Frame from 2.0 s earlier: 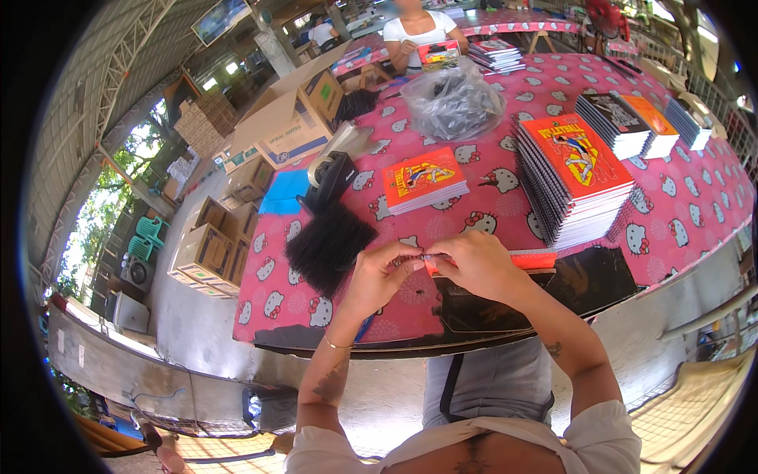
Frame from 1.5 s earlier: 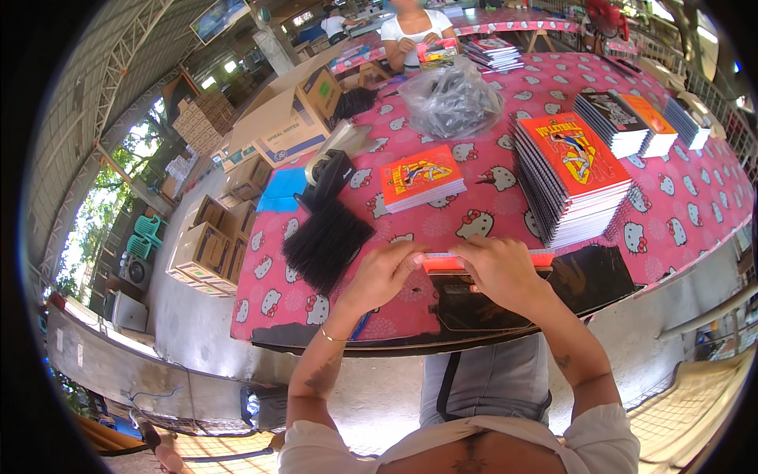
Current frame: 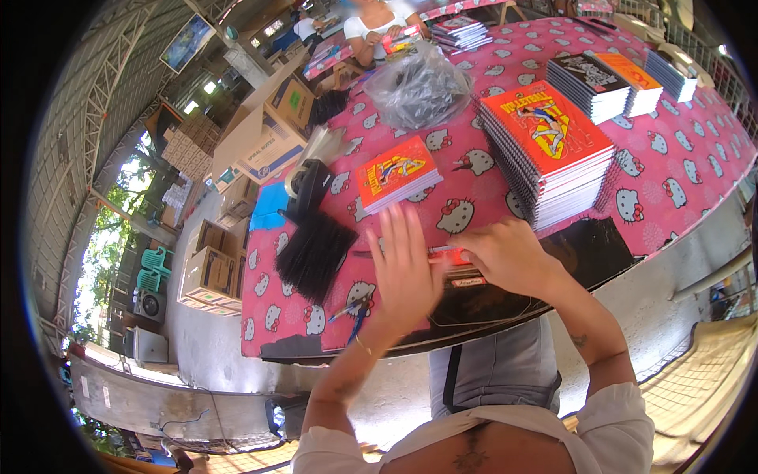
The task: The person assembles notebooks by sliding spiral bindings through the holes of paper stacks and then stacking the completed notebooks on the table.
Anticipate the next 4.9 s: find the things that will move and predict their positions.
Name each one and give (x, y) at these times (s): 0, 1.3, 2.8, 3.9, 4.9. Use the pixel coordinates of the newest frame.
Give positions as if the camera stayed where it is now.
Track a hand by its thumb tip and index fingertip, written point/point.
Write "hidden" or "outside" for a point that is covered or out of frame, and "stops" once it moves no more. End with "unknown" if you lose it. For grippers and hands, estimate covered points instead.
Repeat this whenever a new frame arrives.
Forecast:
orange volleyball notebook: (459, 256) (443, 260) (429, 267) (479, 201) (553, 120)
black spiral coil: (409, 254) (444, 253) (436, 258) (445, 165) (518, 140)
black cardboard notebook holder: (471, 296) (461, 300) (452, 304) (457, 294) (457, 294)
left hand: (460, 283)/(422, 238) (464, 261)/(424, 213) (489, 290)/(470, 246) (449, 191)/(431, 166) (493, 76)/(474, 56)
right hand: (468, 257)/(456, 247) (475, 269)/(475, 256) (478, 277)/(473, 261) (498, 315)/(531, 196) (536, 159)/(550, 116)

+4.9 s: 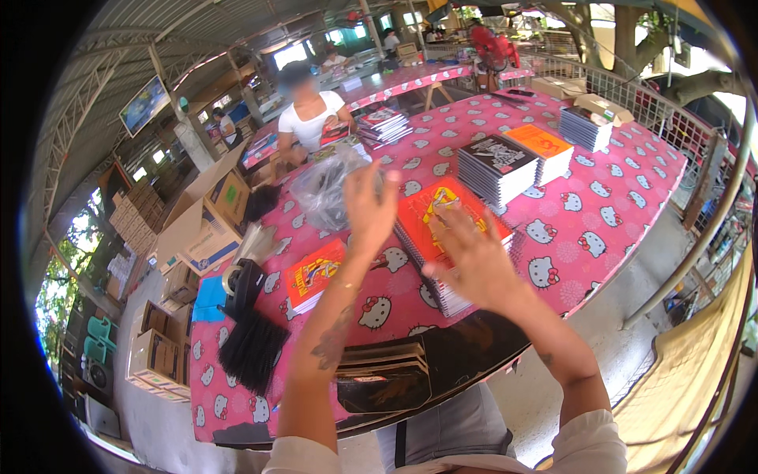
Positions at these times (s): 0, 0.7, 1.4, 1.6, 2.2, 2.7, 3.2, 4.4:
orange volleyball notebook: (316, 271) (307, 290) (353, 361) (359, 361) (387, 348) (363, 361) stops
black spiral coil: hidden hidden hidden hidden hidden (290, 366) (293, 382) (301, 369)
black cardboard notebook holder: (381, 379) (381, 379) (381, 379) (386, 384) (410, 372) (393, 384) stops
left hand: (394, 182)/(377, 164) (291, 283)/(295, 271) (333, 362)/(339, 347) (325, 375)/(305, 356) (280, 353)/(275, 347) (271, 347)/(279, 354) (325, 375)/(319, 361) (326, 368)/(321, 351)
right hand: (434, 257)/(446, 214) (394, 337)/(397, 290) (405, 367)/(402, 343) (402, 366)/(411, 329) (420, 352)/(426, 321) (349, 368)/(342, 354) (343, 360)/(340, 356) (346, 363)/(342, 355)

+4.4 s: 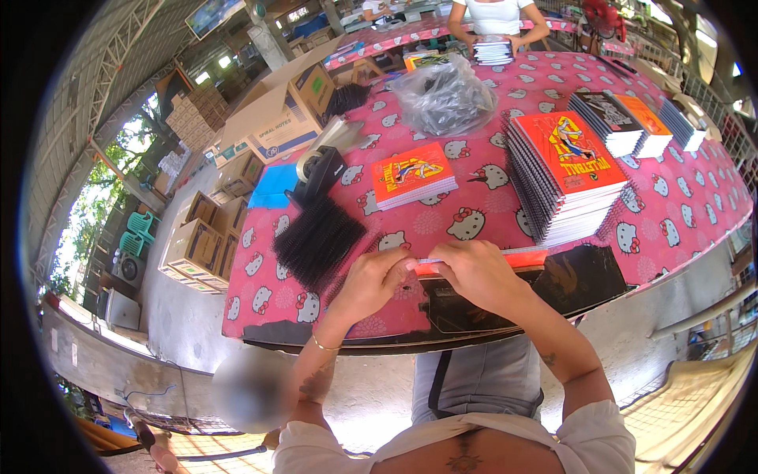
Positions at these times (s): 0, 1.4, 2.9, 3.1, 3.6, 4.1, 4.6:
orange volleyball notebook: (480, 262) (473, 263) (454, 270) (453, 266) (445, 264) (455, 265) (451, 262)
black spiral coil: (385, 265) (427, 257) (458, 262) (458, 258) stops
black cardboard notebook holder: (482, 302) (488, 299) (473, 306) (471, 303) (466, 299) (478, 300) (478, 300)
left hand: (413, 269)/(413, 249) (477, 313)/(455, 268) (491, 332)/(477, 285) (497, 316)/(473, 263) (508, 302)/(485, 245) (495, 267)/(493, 252) (484, 271)/(483, 259)
right hand: (439, 267)/(437, 258) (484, 264)/(473, 250) (486, 274)/(483, 261) (488, 279)/(479, 262) (487, 284)/(476, 268) (510, 271)/(504, 254) (508, 263)/(512, 256)

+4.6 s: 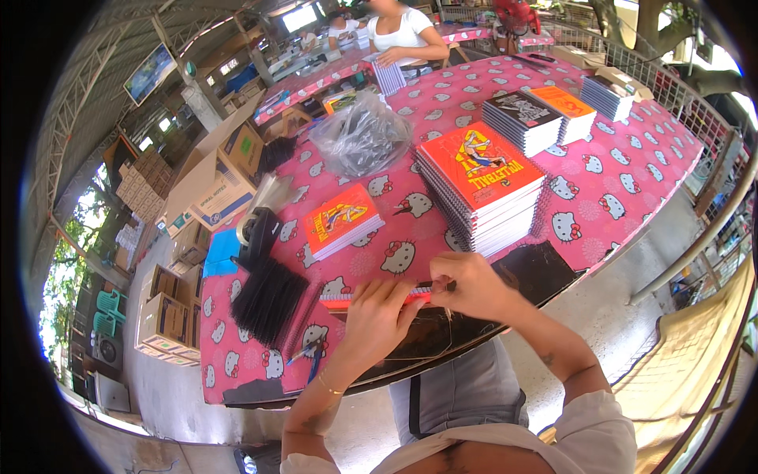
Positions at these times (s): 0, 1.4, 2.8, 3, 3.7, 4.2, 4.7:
orange volleyball notebook: (381, 300) (476, 164) stops
orange volleyball notebook: (342, 219) (347, 225) (400, 298) (404, 297) stops
black spiral coil: (385, 293) (443, 179) stops
black spiral coil: hidden hidden (310, 295) (317, 328) (326, 310) (334, 304) (331, 303)
left hand: (416, 301)/(412, 290) (326, 217)/(326, 207) (315, 299)/(312, 285) (345, 317)/(342, 306) (350, 307)/(344, 292) (357, 306)/(352, 284) (351, 305)/(346, 291)
right hand: (438, 288)/(439, 281) (458, 273)/(472, 227) (372, 317)/(362, 293) (371, 303)/(364, 293) (370, 303)/(367, 297) (371, 303)/(372, 300) (358, 302)/(362, 295)

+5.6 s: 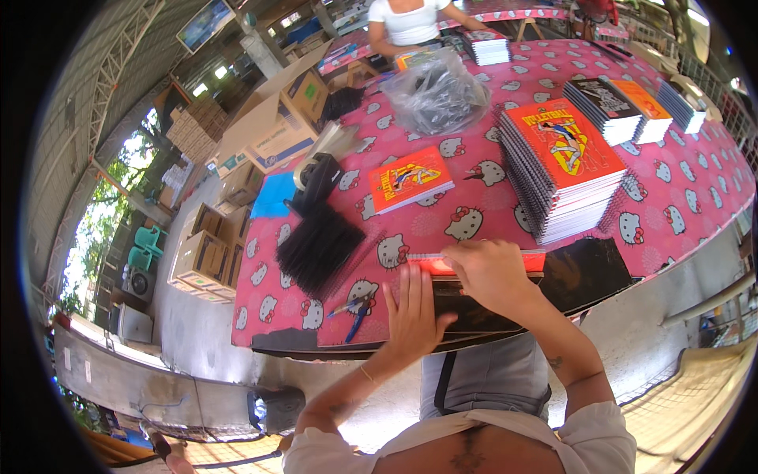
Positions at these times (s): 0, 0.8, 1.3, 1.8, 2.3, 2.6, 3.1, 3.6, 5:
orange volleyball notebook: (476, 262) (470, 264) (467, 266) (459, 269) (457, 268) (448, 268) (441, 266) (447, 267) (579, 135)
black spiral coil: (409, 257) (429, 258) (447, 257) (450, 260) (456, 260) (448, 261) (447, 258) (454, 260) (542, 142)
black cardboard notebook holder: (478, 303) (478, 306) (478, 307) (470, 309) (467, 306) (461, 306) (457, 304) (462, 300) (462, 300)
left hand: (457, 310)/(421, 268) (471, 320)/(454, 279) (479, 319)/(459, 277) (483, 324)/(463, 277) (502, 318)/(477, 264) (500, 299)/(472, 242) (503, 302)/(485, 247) (487, 267)/(481, 258) (422, 186)/(420, 171)
right hand: (454, 264)/(458, 262) (486, 268)/(467, 254) (497, 272)/(495, 229) (485, 273)/(486, 259) (493, 278)/(486, 266) (489, 283)/(481, 263) (486, 280)/(483, 266) (504, 267)/(504, 261) (549, 186)/(556, 151)

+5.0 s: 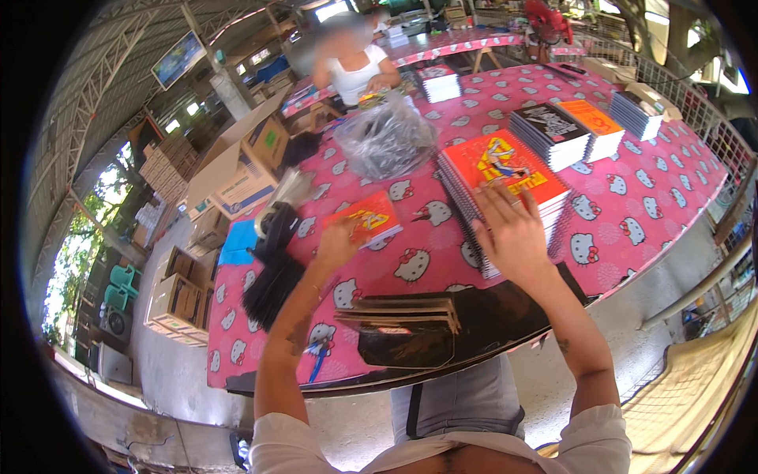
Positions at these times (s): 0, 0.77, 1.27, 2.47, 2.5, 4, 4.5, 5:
orange volleyball notebook: (361, 222) (395, 312) (372, 319) (405, 317) (405, 317) (406, 320) (403, 321) (398, 322)
black spiral coil: hidden hidden hidden (335, 331) (335, 331) (343, 318) (338, 321) (341, 314)
black cardboard notebook holder: (403, 333) (403, 333) (407, 343) (421, 346) stops
left hand: (364, 234)/(362, 220) (375, 292)/(388, 276) (326, 306)/(318, 288) (347, 321)/(344, 315) (346, 321)/(344, 314) (361, 318)/(355, 311) (359, 318)/(358, 306) (354, 321)/(352, 306)
right hand: (477, 225)/(481, 190) (447, 314)/(450, 293) (431, 320)/(444, 284) (364, 319)/(371, 313) (364, 320)/(371, 314) (376, 321)/(375, 312) (376, 316)/(374, 310) (364, 319)/(366, 308)

